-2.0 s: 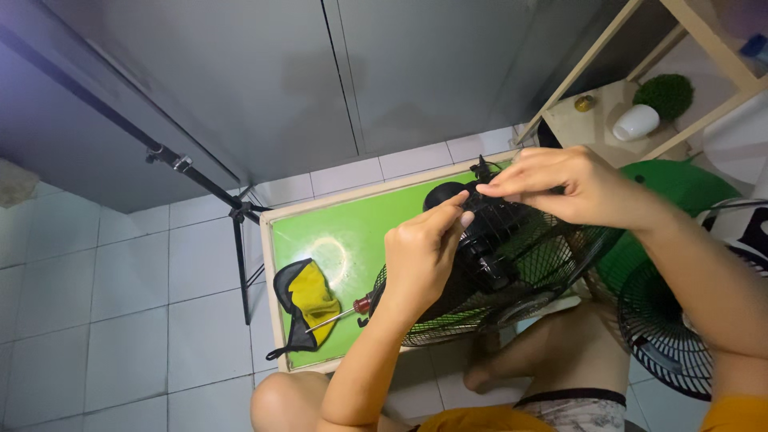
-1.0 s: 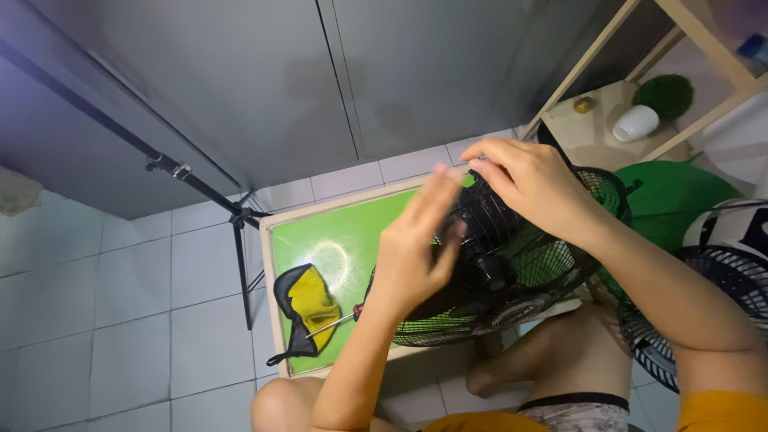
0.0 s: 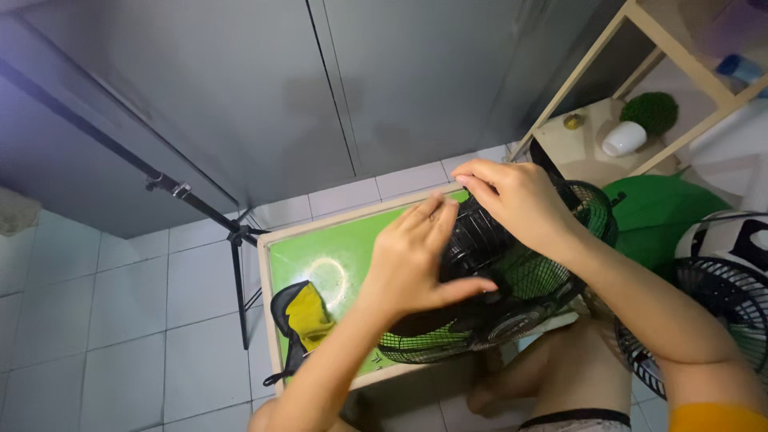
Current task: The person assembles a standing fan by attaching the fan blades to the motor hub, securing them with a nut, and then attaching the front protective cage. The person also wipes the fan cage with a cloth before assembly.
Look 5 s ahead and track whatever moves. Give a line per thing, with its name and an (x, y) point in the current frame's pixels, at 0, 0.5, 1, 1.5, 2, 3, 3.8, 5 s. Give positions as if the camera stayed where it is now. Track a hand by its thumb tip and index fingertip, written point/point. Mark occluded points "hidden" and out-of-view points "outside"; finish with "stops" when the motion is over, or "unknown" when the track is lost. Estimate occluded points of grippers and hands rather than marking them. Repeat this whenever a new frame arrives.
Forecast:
black wire front fan cage: (494, 274) (492, 270) (488, 267) (489, 264) (492, 269) (497, 271) (499, 255) (512, 257)
left hand: (482, 278)/(450, 204) (452, 183)/(458, 200) (455, 174)/(449, 179) (454, 170)/(460, 180) (456, 182)/(457, 180) (385, 220)/(411, 225) (423, 320)/(396, 258) (420, 324)/(393, 265)
right hand: (464, 179)/(459, 170) (455, 175)/(453, 168) (452, 170)/(450, 167) (445, 166)/(449, 162) (453, 174)/(454, 171) (478, 164)/(473, 157) (520, 139)/(518, 129) (420, 242)/(425, 226)

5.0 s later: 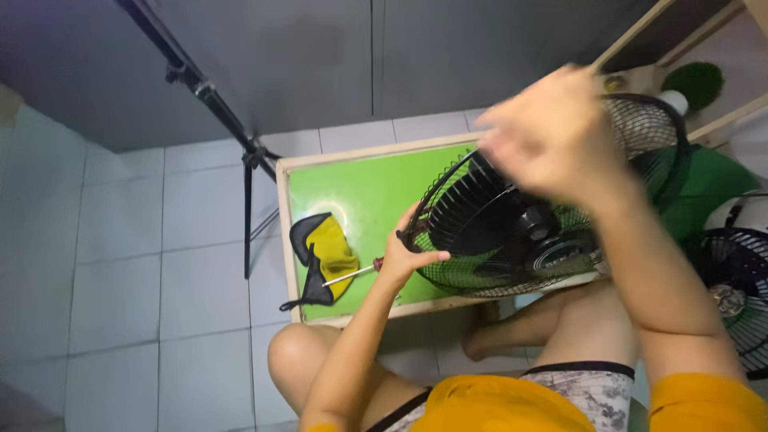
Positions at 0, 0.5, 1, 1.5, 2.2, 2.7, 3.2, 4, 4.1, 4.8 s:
black wire front fan cage: (546, 202) (539, 185) (539, 184) (545, 182) (548, 186) (550, 189) (555, 186) (559, 184) (560, 184) (552, 179)
left hand: (447, 258)/(423, 203) (456, 251)/(427, 198) (457, 248)/(419, 190) (450, 242)/(419, 189) (462, 258)/(415, 191) (463, 259)/(430, 196) (411, 186)/(439, 197) (427, 197)/(444, 196) (428, 198)/(445, 195) (420, 185)/(443, 185)
right hand: (494, 143)/(500, 129) (414, 194)/(432, 182) (412, 189)/(440, 181) (442, 236)/(433, 189) (431, 216)/(442, 190) (442, 239)/(442, 196) (423, 205)/(441, 195) (422, 200)/(441, 194) (422, 199)/(442, 195) (531, 213)/(554, 194)

